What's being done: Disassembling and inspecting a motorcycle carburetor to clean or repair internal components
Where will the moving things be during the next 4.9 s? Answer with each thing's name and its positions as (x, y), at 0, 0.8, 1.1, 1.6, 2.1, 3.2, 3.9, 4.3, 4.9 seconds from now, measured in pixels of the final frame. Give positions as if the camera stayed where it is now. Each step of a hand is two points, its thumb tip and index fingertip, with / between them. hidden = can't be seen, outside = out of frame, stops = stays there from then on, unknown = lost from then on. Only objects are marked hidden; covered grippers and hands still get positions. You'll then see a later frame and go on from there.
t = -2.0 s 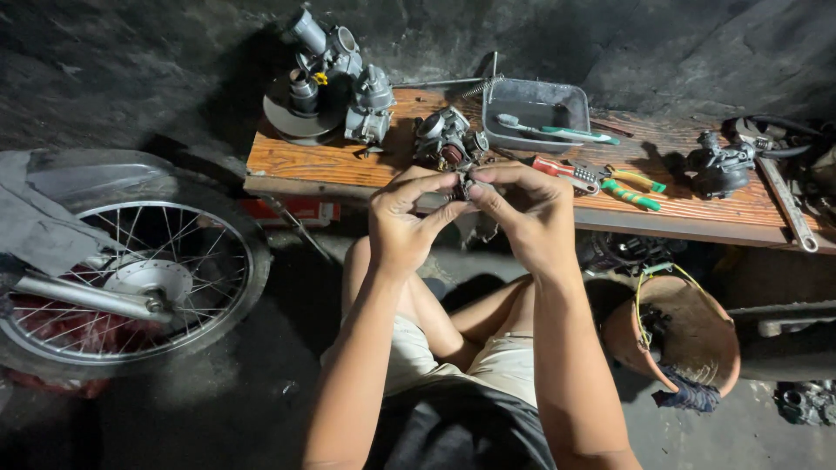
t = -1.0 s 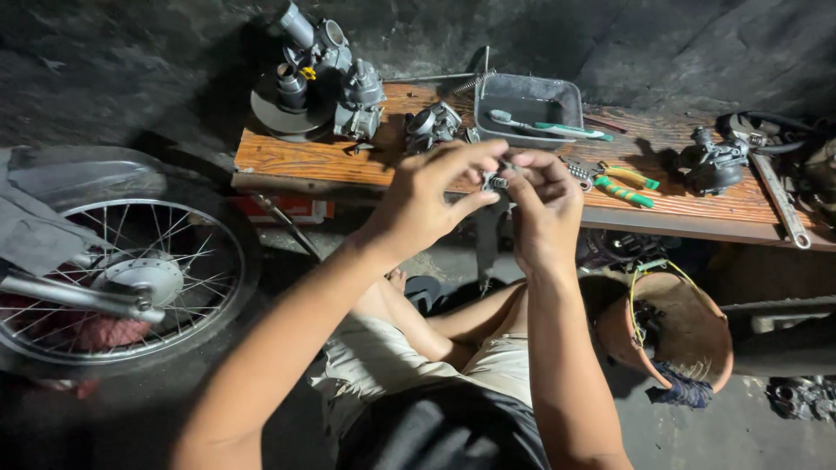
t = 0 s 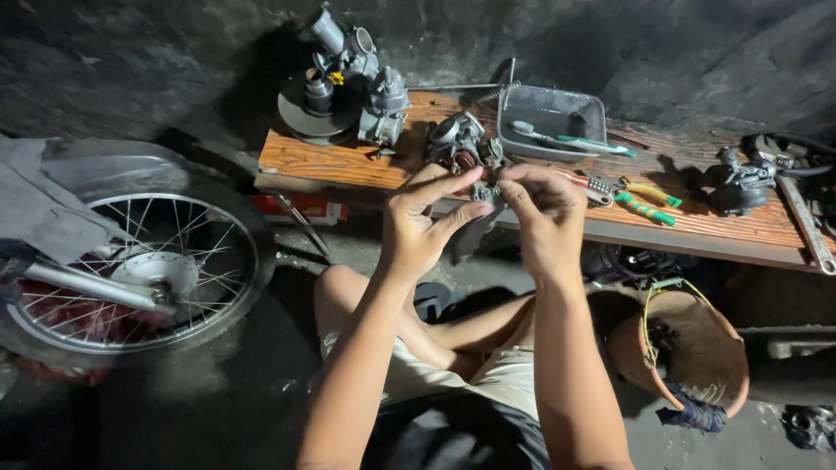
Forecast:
gray cloth rag: (475, 227) (449, 205) (389, 190) (318, 126) (315, 132) stops
small metal carburetor part: (486, 191) (459, 157) (486, 143) (500, 158) (497, 164) (496, 187) (519, 181) (514, 169) (478, 159)
left hand: (489, 206)/(481, 170) (456, 228)/(437, 197) (334, 166)/(335, 137) (332, 127)/(318, 107) (337, 132)/(316, 110) (486, 207)/(496, 174) (465, 185)/(446, 143) (462, 186)/(444, 142) (469, 186)/(448, 142)
right hand: (498, 180)/(505, 172) (463, 164)/(460, 164) (496, 147)/(492, 143) (510, 165)/(503, 164) (504, 168)/(497, 170) (493, 193)/(501, 183) (520, 188)/(526, 180) (517, 175)/(523, 168) (477, 163)/(483, 154)

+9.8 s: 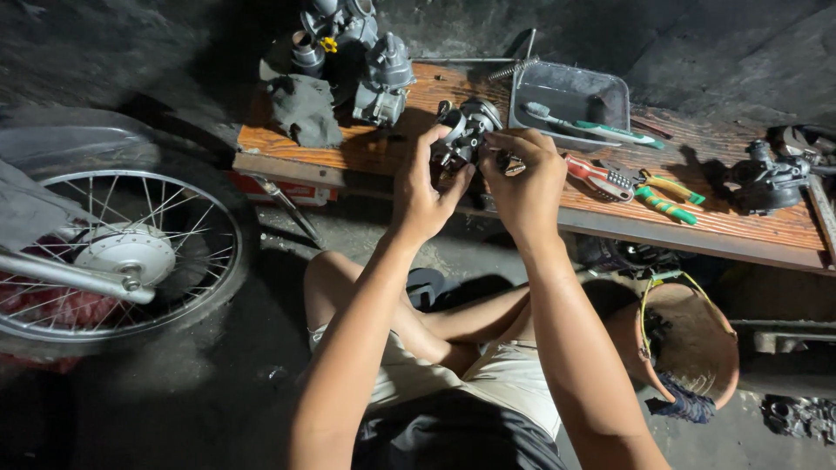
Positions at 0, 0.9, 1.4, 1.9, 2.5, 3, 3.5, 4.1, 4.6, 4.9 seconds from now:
left hand: (472, 167)/(448, 132) (469, 164)/(449, 133) (485, 149)/(443, 137) (490, 142)/(455, 88) (488, 149)/(473, 101) (486, 166)/(464, 120) stops
right hand: (484, 154)/(484, 138) (481, 152)/(485, 139) (483, 159)/(502, 119) (480, 159)/(515, 116) (553, 174)/(550, 164) (539, 170)/(540, 164) (501, 166)/(508, 167) (496, 174)/(497, 171) (503, 167)/(504, 169) (579, 185)/(600, 164)

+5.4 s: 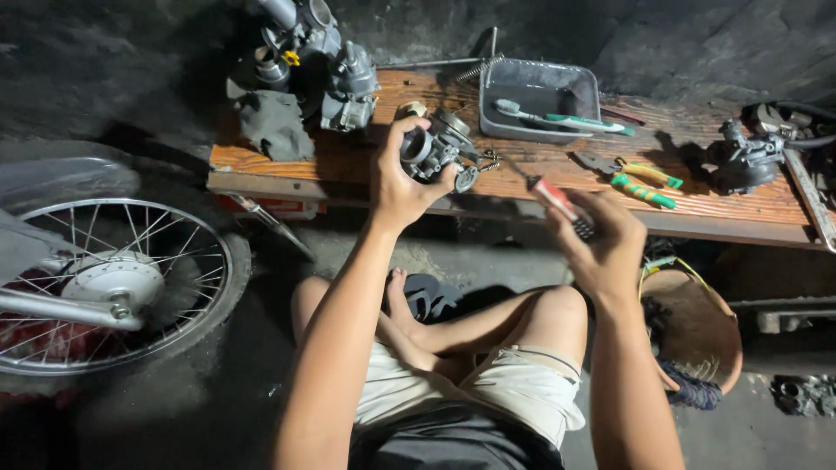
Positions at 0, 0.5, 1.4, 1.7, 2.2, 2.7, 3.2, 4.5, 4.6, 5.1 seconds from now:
screwdriver with stars-and-stripes handle: (551, 198) (516, 214) (512, 221) (513, 224) (508, 225) (515, 216) (518, 215) (527, 215) (526, 215) (524, 224)
right hand: (547, 215)/(562, 195) (515, 228)/(527, 207) (531, 211)/(523, 226) (531, 213)/(523, 226) (527, 219)/(519, 228) (513, 219)/(524, 222) (516, 216)/(520, 222) (524, 227)/(525, 217) (524, 219)/(517, 226) (512, 234)/(530, 213)

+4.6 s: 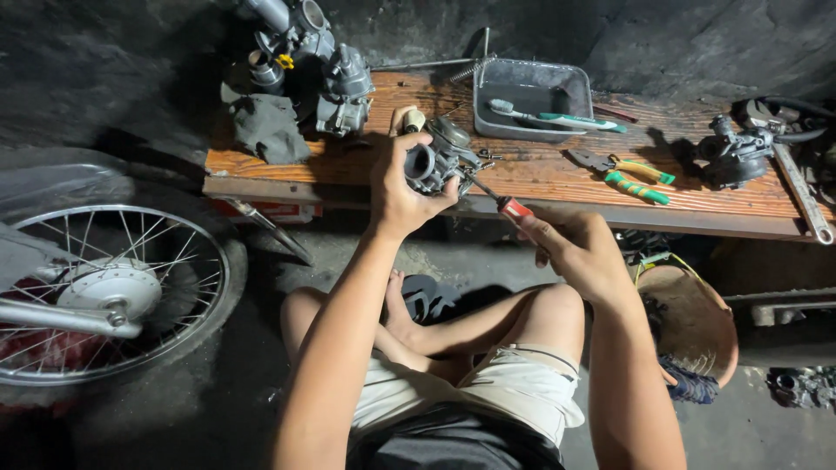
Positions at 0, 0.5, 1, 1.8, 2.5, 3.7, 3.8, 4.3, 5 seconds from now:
screwdriver with stars-and-stripes handle: (519, 213) (515, 221) (510, 218) (529, 202) (528, 190) (533, 186) (530, 185) (537, 170) (538, 162)
right hand: (518, 217)/(511, 224) (506, 232)/(523, 211) (506, 224)/(511, 224) (551, 227)/(560, 202) (571, 205)/(572, 182) (574, 202)/(571, 187) (591, 184)/(571, 209) (592, 158)/(577, 180) (580, 170)/(566, 157)

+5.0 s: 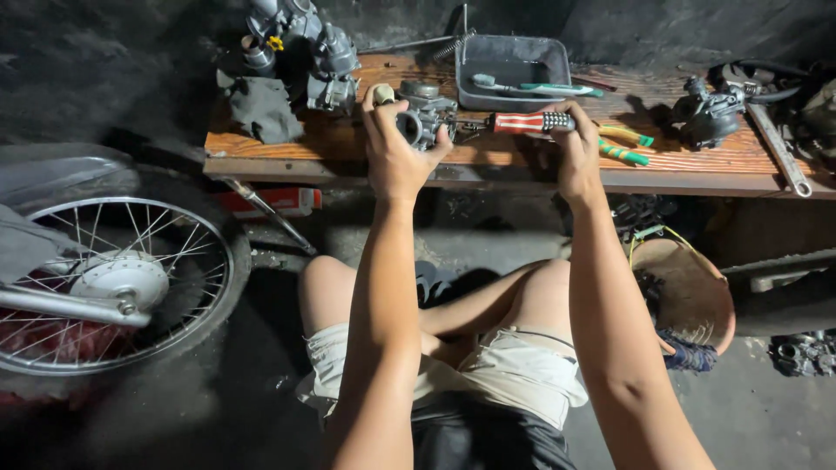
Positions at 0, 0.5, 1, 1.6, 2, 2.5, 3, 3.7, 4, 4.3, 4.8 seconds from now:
right hand: (556, 127)/(543, 116) (556, 109)/(549, 127) (559, 113)/(548, 120) (550, 121)/(548, 110) (555, 106)/(552, 127) (549, 110)/(541, 128) (553, 116)/(535, 130) (564, 114)/(551, 98) (556, 123)/(534, 136) (549, 130)/(553, 111) (539, 132)/(540, 112)

